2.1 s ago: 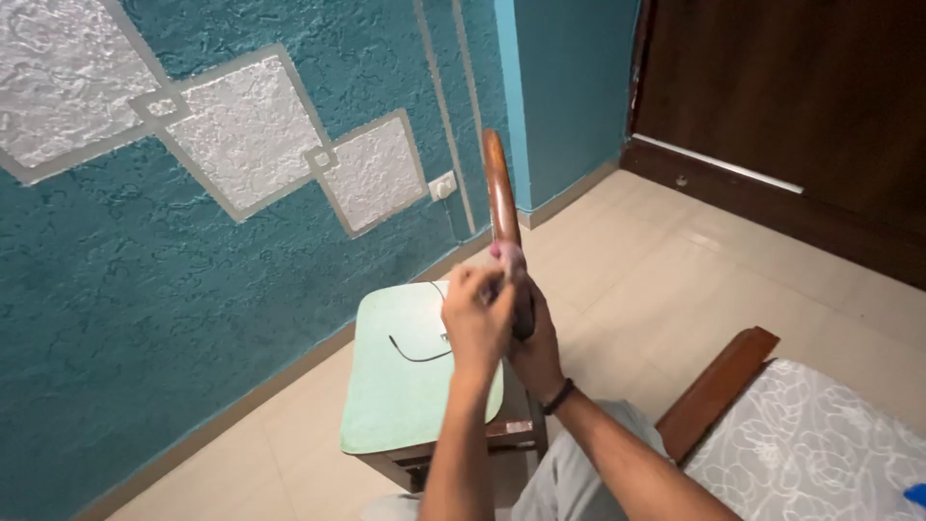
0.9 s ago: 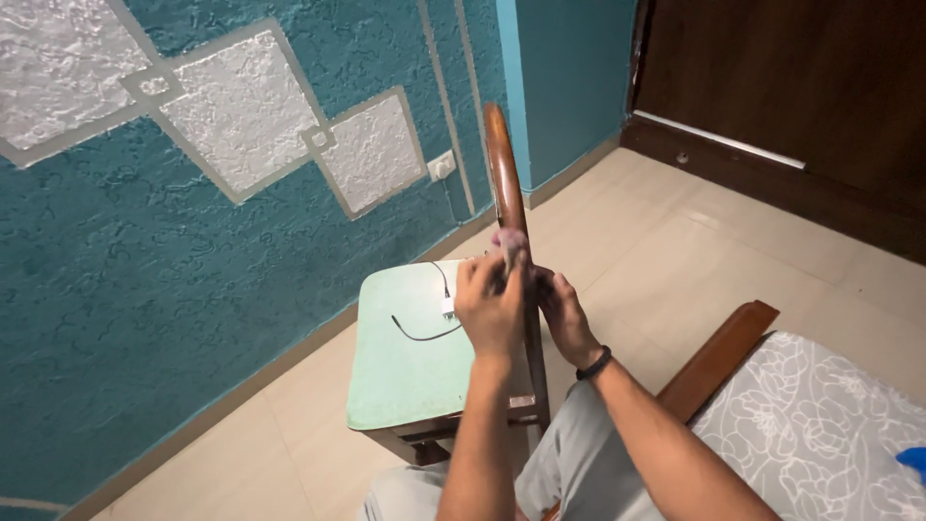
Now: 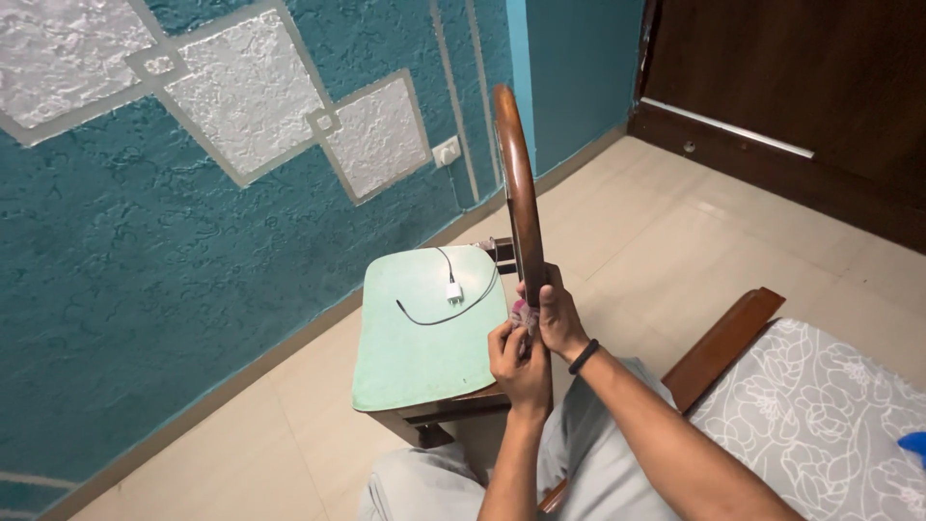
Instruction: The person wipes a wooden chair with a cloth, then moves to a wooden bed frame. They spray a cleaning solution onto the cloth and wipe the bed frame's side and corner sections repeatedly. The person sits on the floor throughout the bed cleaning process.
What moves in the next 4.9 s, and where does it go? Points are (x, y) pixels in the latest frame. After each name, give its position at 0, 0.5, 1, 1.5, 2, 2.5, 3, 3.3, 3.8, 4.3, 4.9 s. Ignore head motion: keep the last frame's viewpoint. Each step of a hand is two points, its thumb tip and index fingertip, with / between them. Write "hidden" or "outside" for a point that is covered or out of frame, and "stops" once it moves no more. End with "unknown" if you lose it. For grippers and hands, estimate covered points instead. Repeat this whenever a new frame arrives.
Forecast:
pink and maroon checked cloth: (524, 316) (509, 296) (509, 254) (519, 277) (520, 272) (518, 267) (525, 295) (524, 294) (526, 295) (507, 283) (494, 270)
left hand: (535, 330)/(526, 326) (521, 313)/(510, 306) (520, 265)/(509, 259) (530, 288)/(518, 283) (533, 283)/(519, 279) (534, 276)/(517, 273) (537, 302)/(522, 301) (537, 303)/(522, 301) (537, 300)/(522, 298) (519, 289)/(505, 287) (504, 273)/(490, 271)
right hand: (548, 292)/(529, 278) (531, 274)/(526, 270) (526, 212)/(522, 216) (529, 205)/(518, 209) (530, 202)/(521, 211) (531, 198)/(521, 205) (535, 200)/(523, 211) (533, 199)/(520, 210) (534, 198)/(517, 204) (509, 196)/(498, 195) (492, 190)/(485, 195)

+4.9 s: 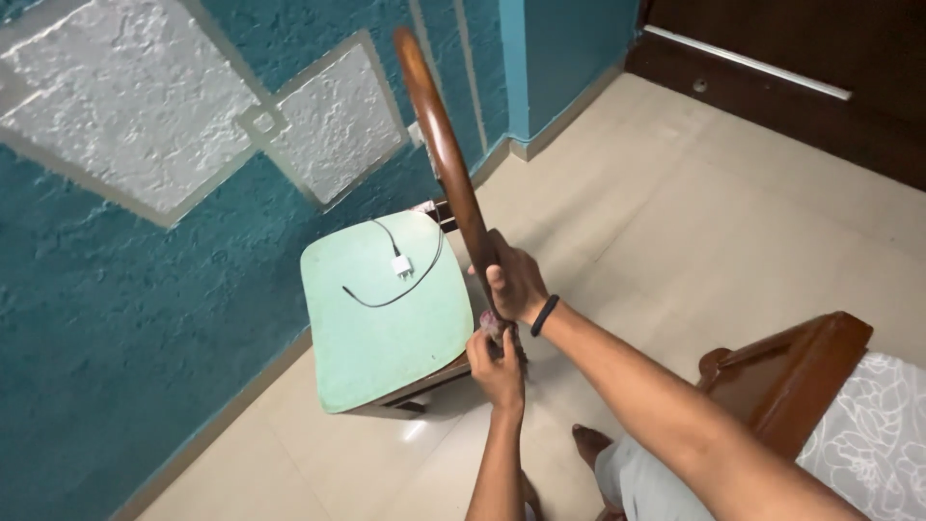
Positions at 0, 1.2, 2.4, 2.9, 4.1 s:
pink and maroon checked cloth: (493, 327) (723, 222) outside outside outside
left hand: (506, 331)/(488, 329) (735, 167)/(719, 182) outside outside outside
right hand: (491, 274)/(477, 252) (839, 231)/(824, 250) outside outside outside

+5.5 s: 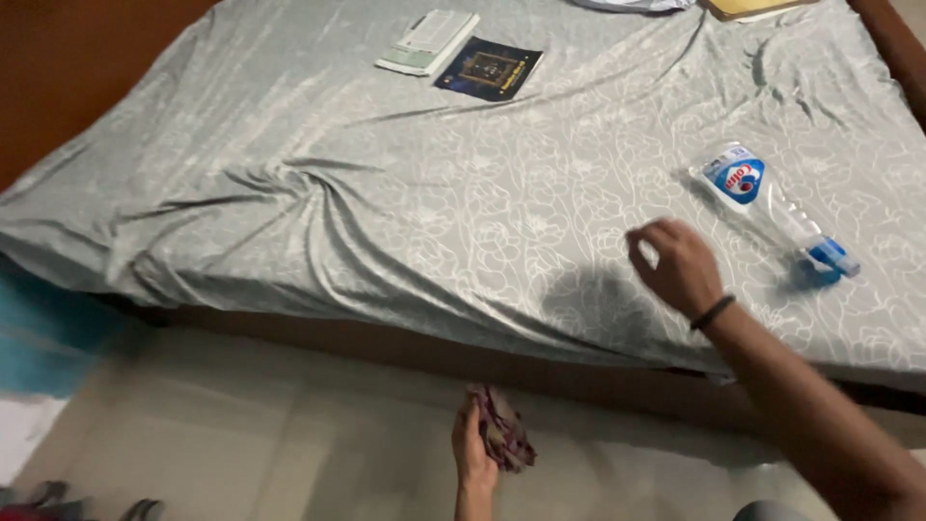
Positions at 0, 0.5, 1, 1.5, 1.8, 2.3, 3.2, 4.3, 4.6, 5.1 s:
pink and maroon checked cloth: (502, 430) (519, 389) (521, 369) (523, 362) (466, 357) (465, 285) (489, 351) (544, 383) (550, 392) (579, 400)
clear spray bottle with blue nozzle: (771, 211) (771, 211) (771, 211) (771, 211) (771, 211) (771, 211) (771, 211) (706, 110) (717, 111) (772, 300)
left hand: (473, 405)/(480, 396) (489, 363)/(496, 357) (492, 350)/(480, 349) (490, 344)/(480, 333) (441, 337)/(434, 335) (443, 255)/(439, 252) (451, 330)/(461, 323) (514, 356)/(523, 352) (518, 365)/(528, 360) (549, 367)/(559, 362)
right hand: (633, 247)/(633, 242) (627, 243)/(630, 235) (626, 238)/(635, 231) (623, 253)/(632, 230) (627, 235)/(636, 213) (625, 145)/(635, 130) (667, 209)/(669, 194) (731, 159)/(750, 135) (742, 147)/(756, 145) (902, 283)/(919, 277)

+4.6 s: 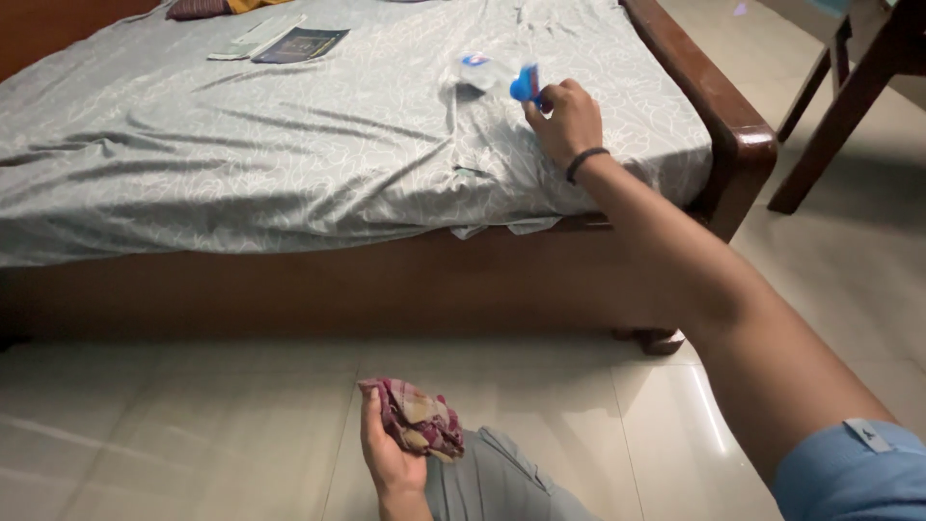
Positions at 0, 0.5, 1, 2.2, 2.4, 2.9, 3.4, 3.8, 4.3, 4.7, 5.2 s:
pink and maroon checked cloth: (418, 418) (448, 414) (477, 396) (414, 433) (416, 434) (426, 429) (443, 425) (478, 405) (541, 408) (571, 419) (595, 426)
clear spray bottle with blue nozzle: (495, 75) (558, 205) (526, 384) (500, 405) (492, 403) (494, 405) (523, 405) (550, 395) (612, 409) (693, 411) (706, 431)
left hand: (372, 396)/(384, 387) (403, 384)/(416, 376) (460, 382)/(467, 380) (363, 418)/(375, 407) (366, 418)/(377, 409) (378, 409)/(387, 401) (399, 402)/(407, 395) (437, 377)/(442, 372) (511, 369)/(511, 370) (550, 379)/(549, 377) (576, 384)/(573, 381)
right hand: (530, 106)/(543, 103) (650, 125)/(666, 121) (523, 269)/(513, 270) (451, 373)/(461, 367) (445, 372)/(453, 365) (447, 371)/(459, 365) (481, 353)/(489, 347) (507, 346)/(520, 345) (567, 352)/(578, 352) (646, 343)/(661, 346) (653, 362)/(670, 368)

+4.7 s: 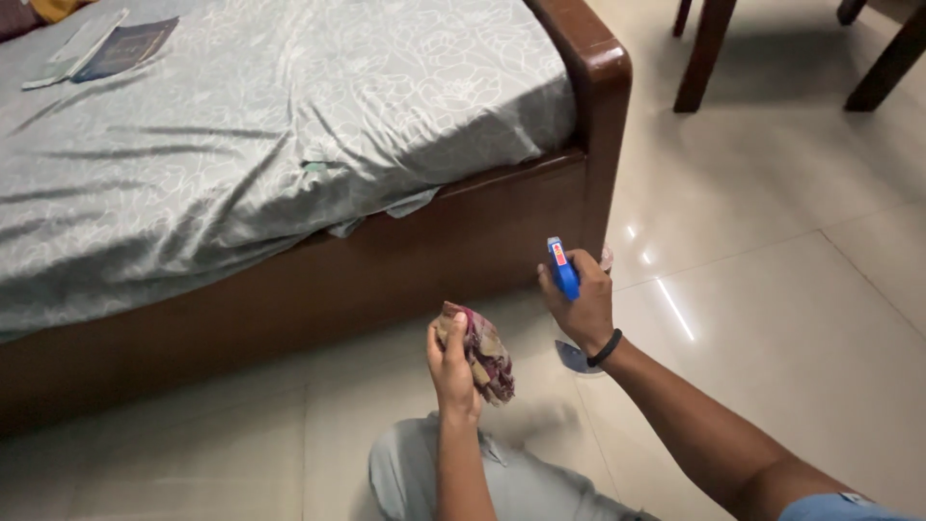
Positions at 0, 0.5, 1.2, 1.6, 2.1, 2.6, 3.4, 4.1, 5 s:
pink and maroon checked cloth: (482, 352) (504, 353) (483, 320) (422, 266) (404, 261) (365, 265) (442, 299) (461, 307) (443, 332)
clear spray bottle with blue nozzle: (576, 321) (593, 339) (568, 337) (518, 315) (508, 276) (413, 279) (472, 328) (489, 343) (495, 382)
left hand: (458, 316)/(460, 316) (482, 317)/(482, 315) (469, 279)/(468, 277) (416, 223)/(407, 225) (414, 218)/(391, 219) (372, 223)/(367, 223) (432, 258)/(432, 259) (455, 268)/(453, 267) (416, 293)/(422, 297)
right hand: (544, 269)/(558, 270) (555, 287)/(571, 290) (544, 287)/(551, 289) (501, 262)/(502, 261) (493, 207)/(498, 191) (394, 217)/(408, 211) (463, 250)/(475, 251) (511, 266)/(515, 271) (513, 305)/(518, 301)

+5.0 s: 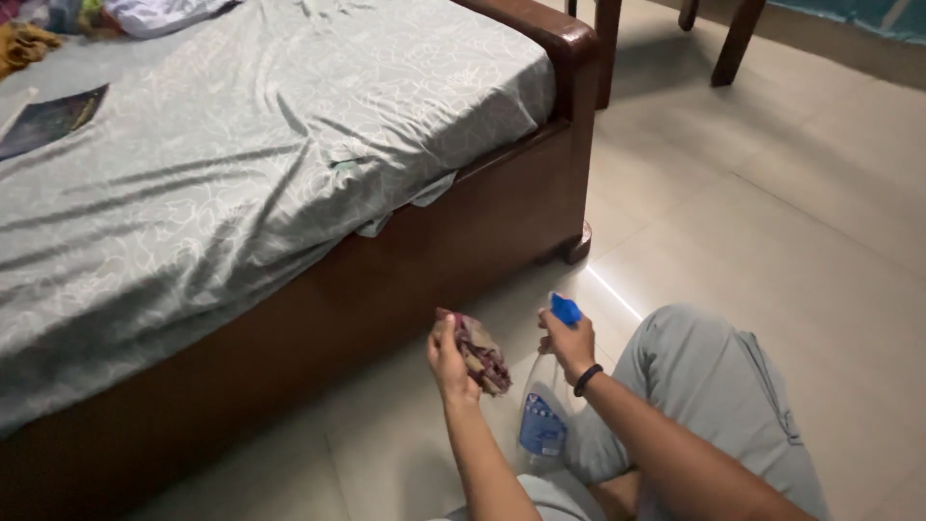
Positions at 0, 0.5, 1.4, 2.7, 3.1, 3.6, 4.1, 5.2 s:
pink and maroon checked cloth: (479, 352) (467, 354) (468, 361) (493, 351) (488, 331) (455, 243) (522, 259) (583, 241)
clear spray bottle with blue nozzle: (547, 395) (539, 407) (411, 229) (377, 33) (389, 33) stops
left hand: (446, 315)/(449, 319) (440, 318)/(443, 317) (428, 314)/(430, 304) (472, 320)/(475, 316) (472, 317)/(469, 309) (465, 237)/(439, 240) (549, 253)/(545, 244) (598, 248)/(610, 230)
right hand: (545, 313)/(547, 310) (521, 333)/(523, 326) (363, 297)/(349, 262) (336, 123)/(330, 79) (464, 216)/(453, 195) (601, 211)/(599, 208) (609, 214)/(605, 211) (633, 221)/(627, 223)

